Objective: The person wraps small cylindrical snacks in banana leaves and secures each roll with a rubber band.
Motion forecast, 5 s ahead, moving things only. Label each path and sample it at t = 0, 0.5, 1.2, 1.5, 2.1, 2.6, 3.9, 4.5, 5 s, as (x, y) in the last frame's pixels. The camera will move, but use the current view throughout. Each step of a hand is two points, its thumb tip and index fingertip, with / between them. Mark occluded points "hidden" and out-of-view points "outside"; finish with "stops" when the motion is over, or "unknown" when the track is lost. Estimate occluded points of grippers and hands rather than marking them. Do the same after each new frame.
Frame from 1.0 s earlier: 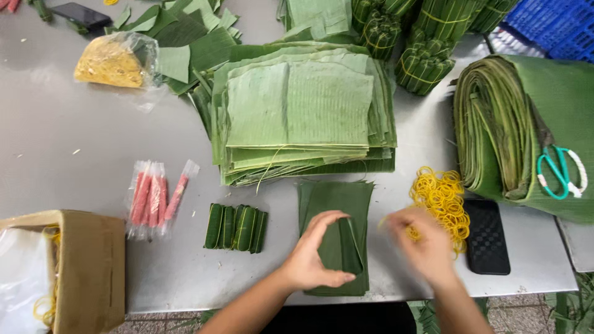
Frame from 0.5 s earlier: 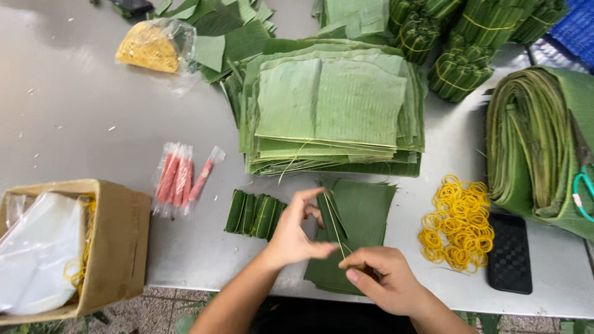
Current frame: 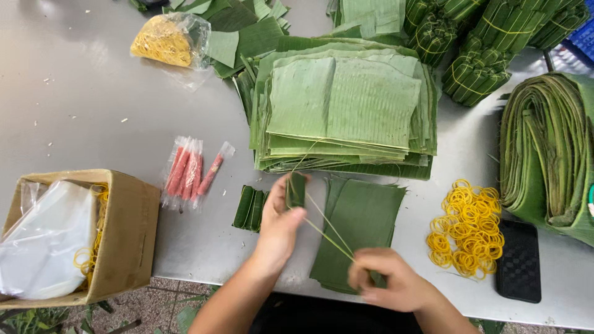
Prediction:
rolled banana leaf parcel: (296, 191) (347, 245) (305, 263) (265, 212) stops
yellow rubber band: (327, 232) (348, 246) (304, 261) hidden hidden hidden hidden hidden hidden
light green banana leaf sheet: (342, 100) (342, 100) (342, 100) (344, 103) (265, 157) (357, 189) (303, 182) (369, 220) (350, 244)
left hand: (310, 216)/(303, 179) (356, 279)/(338, 212) (300, 303)/(309, 233) (261, 238)/(265, 205) (260, 177)/(260, 165) (317, 208)/(328, 218) (313, 186)/(331, 188) (359, 246)/(363, 236) (347, 239)/(353, 239)
right hand: (357, 300)/(355, 285) (361, 271)/(335, 250) (339, 218)/(334, 221) (331, 146)/(329, 139) (421, 225)/(428, 214) (400, 217)/(400, 206) (352, 243)/(374, 253) (412, 238)/(410, 214) (351, 303)/(338, 270)

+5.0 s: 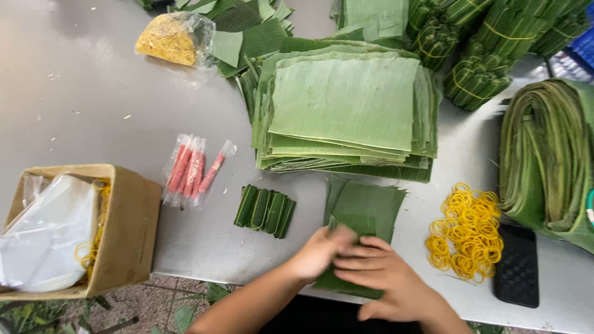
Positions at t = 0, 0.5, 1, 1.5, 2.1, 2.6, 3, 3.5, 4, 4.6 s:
light green banana leaf sheet: (353, 243) (348, 262) (360, 223) (363, 222) (363, 222) (364, 217) (369, 220) (367, 216) (362, 239) (370, 246)
pink snack stick in clear wrapper: (213, 172) (213, 172) (215, 164) (341, 227) (362, 235) (365, 225) hidden hidden hidden hidden
left hand: (349, 238)/(355, 239) (348, 275)/(339, 268) (219, 163)/(212, 153) (344, 236)/(348, 218) (343, 231)/(329, 234) (351, 247)/(353, 232) (358, 237)/(362, 224) (332, 285)/(349, 266) (321, 281)/(335, 266) (361, 247)/(359, 240)
right hand: (353, 302)/(340, 269) (350, 255)/(349, 244) (352, 255)/(343, 234) (366, 247)/(353, 238) (375, 245)/(377, 255) (367, 252)/(368, 235) (372, 243)/(374, 228) (373, 240)/(373, 222) (368, 271)/(364, 248) (511, 301)/(526, 297)

